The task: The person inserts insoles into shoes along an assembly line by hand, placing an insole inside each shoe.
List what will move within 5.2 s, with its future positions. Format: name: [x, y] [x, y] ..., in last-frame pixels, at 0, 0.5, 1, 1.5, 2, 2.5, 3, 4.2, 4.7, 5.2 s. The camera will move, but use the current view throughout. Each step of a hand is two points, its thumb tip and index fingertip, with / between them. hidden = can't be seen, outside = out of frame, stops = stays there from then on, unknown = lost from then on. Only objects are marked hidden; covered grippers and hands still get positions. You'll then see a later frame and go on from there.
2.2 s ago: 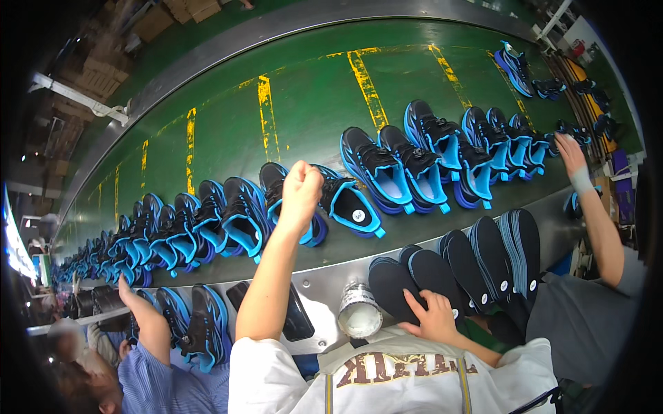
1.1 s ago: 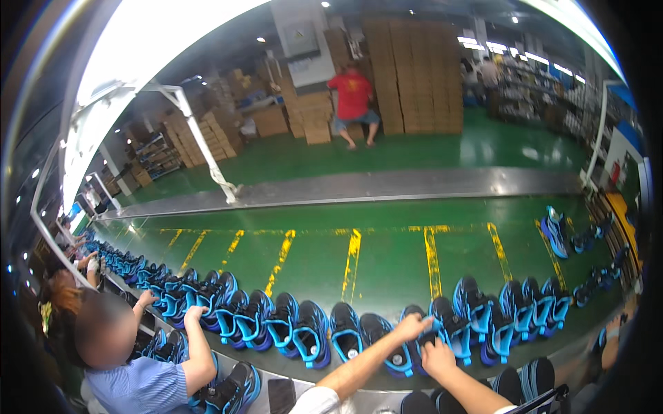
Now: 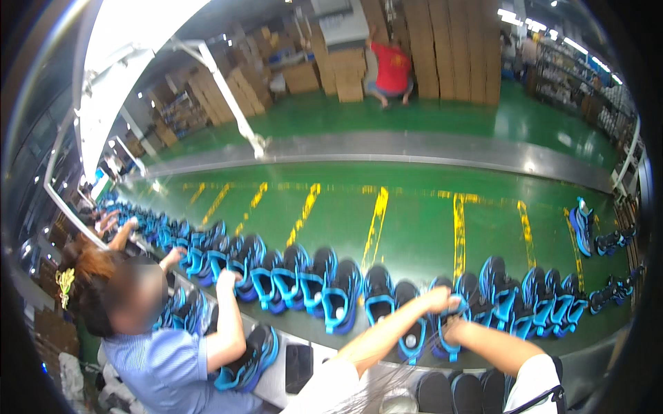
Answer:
black and blue sneaker: [445, 319] [444, 318] [444, 318] [442, 318] [508, 313] stops
black and blue sneaker: [473, 302] [473, 302] [473, 302] [473, 302] [473, 302] [476, 308] [474, 307] [528, 309] stops
black and blue sneaker: [499, 288] [499, 288] [499, 288] [499, 288] [538, 292] stops
black and blue sneaker: [515, 320] [515, 320] [515, 320] [517, 306] [549, 314] [556, 312] stops
black and blue sneaker: hidden hidden hidden hidden hidden hidden [288, 288] [363, 295] stops
black insole with blue underside: hidden hidden hidden hidden hidden hidden hidden [496, 400] [502, 397] [555, 335]
left hand: [459, 300]/[443, 301] [453, 305]/[456, 296] [443, 319]/[444, 314] [439, 316]/[437, 311] [430, 392]/[428, 390] [429, 413]/[436, 402] outside/[447, 401] [377, 308]/[363, 313] [536, 321]/[544, 296] [540, 294]/[531, 288]
right hand: [445, 337]/[445, 329] [440, 343]/[450, 343] [455, 369]/[453, 361] [495, 328]/[500, 316] [541, 322]/[548, 317] [468, 343]/[478, 336] [448, 358]/[453, 333] [527, 371]/[529, 353] outside/[512, 403] [558, 334]/[558, 340]

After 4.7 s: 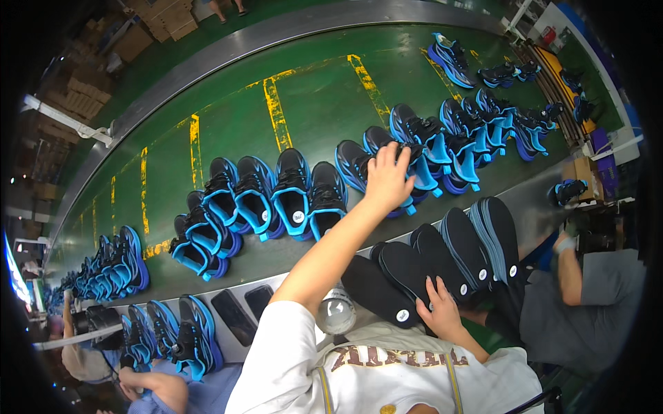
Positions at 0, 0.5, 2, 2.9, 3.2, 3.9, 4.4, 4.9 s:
black and blue sneaker: [420, 140] [420, 140] [420, 140] [420, 140] [420, 140] [422, 144] [435, 160] [433, 159]
black and blue sneaker: [453, 160] [453, 160] [453, 160] [451, 154] [463, 137] stops
black insole with blue underside: [412, 274] [448, 190] [406, 178] [416, 173] stops
black insole with blue underside: hidden hidden hidden hidden [407, 276] [415, 270] [463, 162] [445, 163]
left hand: [412, 178]/[408, 147] [409, 144]/[394, 140] [403, 144]/[391, 149] [392, 160]/[388, 150] [391, 149]/[390, 141] [436, 140]/[426, 117] [438, 133]/[425, 140] [441, 137]/[427, 141]
right hand: [422, 303]/[431, 278] [453, 188]/[457, 194] [409, 188]/[408, 186] [457, 187]/[456, 173] [473, 158]/[473, 148] [426, 300]/[428, 268] [478, 176]/[478, 176] [453, 180]/[455, 172]

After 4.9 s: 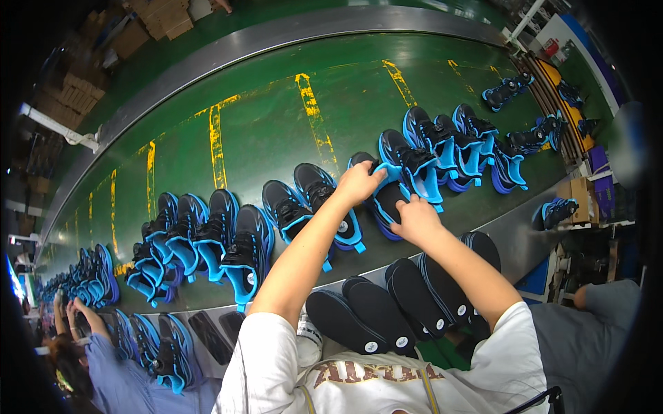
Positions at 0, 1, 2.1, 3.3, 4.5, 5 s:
black insole with blue underside: hidden hidden [400, 300] [407, 294] [426, 180] [416, 181]
left hand: [385, 173]/[371, 175] [382, 172]/[373, 169] [401, 185]/[391, 171] [373, 177]/[368, 166] [414, 149]/[396, 157] [415, 152]/[397, 160]
right hand: [398, 223]/[403, 212] [387, 208]/[387, 205] [376, 203]/[372, 196] [414, 326]/[422, 301] [435, 189]/[436, 190] [420, 188]/[422, 183]

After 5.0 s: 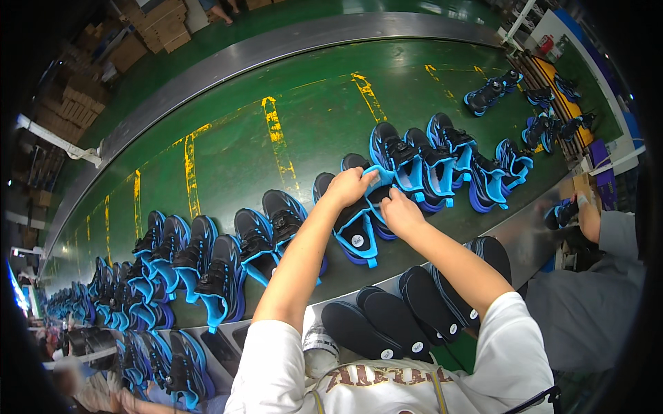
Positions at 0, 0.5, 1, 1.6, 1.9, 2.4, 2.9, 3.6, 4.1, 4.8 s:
black and blue sneaker: [397, 159] [397, 159] [397, 159] [397, 159] [397, 159] [397, 159] [397, 159] [406, 181] [413, 187] [418, 191]
black and blue sneaker: [452, 145] [452, 145] [452, 145] [452, 145] [452, 145] [452, 145] [468, 168] [474, 163] stops
black insole with blue underside: hidden hidden hidden hidden hidden hidden [396, 316] [399, 318] [481, 204] [431, 197]
left hand: [375, 174]/[360, 182] [372, 172]/[358, 184] [372, 176]/[356, 186] [373, 186]/[366, 169] [370, 192]/[362, 173] [362, 184]/[358, 183] [390, 169]/[382, 173] [453, 219]/[442, 205] [428, 166]/[410, 172] [429, 172]/[412, 172]
right hand: [383, 211]/[387, 205] [384, 211]/[384, 210] [386, 221]/[386, 212] [378, 235]/[391, 232] [395, 235]/[399, 231] [450, 195]/[454, 177] [477, 194]/[484, 189] [402, 345]/[407, 320] [489, 220]/[490, 217] [435, 221]/[438, 212]

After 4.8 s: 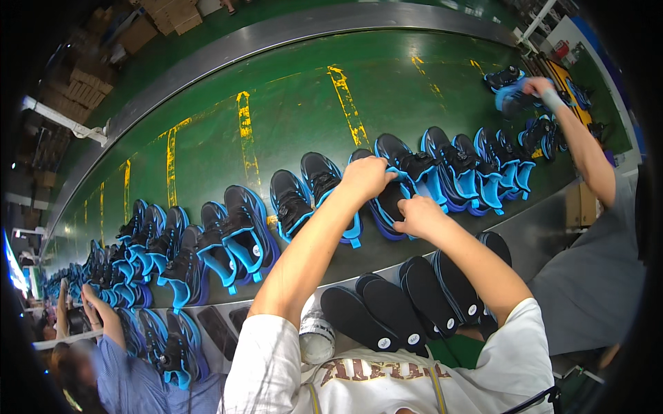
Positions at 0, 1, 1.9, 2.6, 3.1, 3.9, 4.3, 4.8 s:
black and blue sneaker: [411, 171] [411, 171] [411, 171] [409, 178] [408, 185] stops
black insole with blue underside: hidden [404, 301] [404, 301] [424, 295] [436, 201] [419, 198] [413, 197] [419, 194]
left hand: [393, 176]/[377, 175] [384, 171]/[369, 166] [365, 154]/[365, 160] [429, 167]/[415, 154] [417, 160]/[403, 163] [418, 158]/[403, 169] [414, 161]/[398, 169] [414, 167]/[411, 150]
right hand: [398, 229]/[403, 219] [399, 223]/[394, 213] [411, 317]/[419, 293] [429, 325]/[441, 298] [435, 194]/[439, 197] [415, 191]/[415, 191] [420, 208]/[417, 202] [417, 214]/[423, 216]

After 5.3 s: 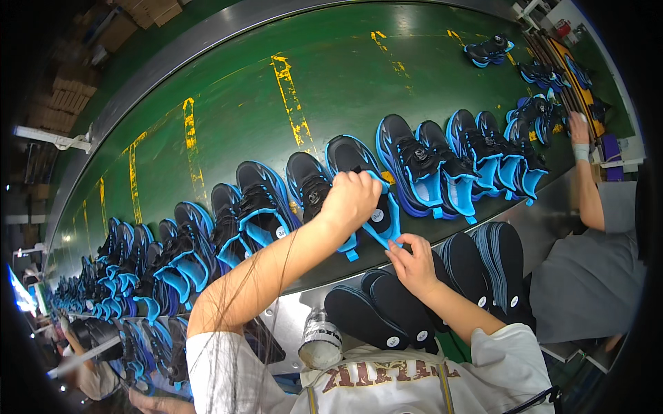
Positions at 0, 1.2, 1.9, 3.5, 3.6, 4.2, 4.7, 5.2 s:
black and blue sneaker: [409, 166] [411, 170] [412, 175] [412, 178] [412, 179] [411, 179] [414, 184] [414, 184]
black insole with blue underside: [363, 316] [469, 194] [417, 187] [414, 195] stops
black insole with blue underside: hidden [443, 297] [443, 297] [443, 297] [443, 297] [455, 278] [506, 266] [496, 185]
left hand: [363, 196]/[363, 190] [429, 159]/[418, 147] [417, 150]/[398, 157] [415, 159]/[407, 147] [418, 165]/[413, 153] [406, 171]/[404, 166] [438, 136]/[424, 140] [452, 142]/[432, 148]
right hand: [391, 255]/[392, 244] [489, 232]/[492, 229] [421, 209]/[428, 199] [412, 213]/[423, 208] [415, 222]/[431, 221] [441, 292]/[448, 269] [487, 285]/[486, 275] [459, 189]/[463, 195]

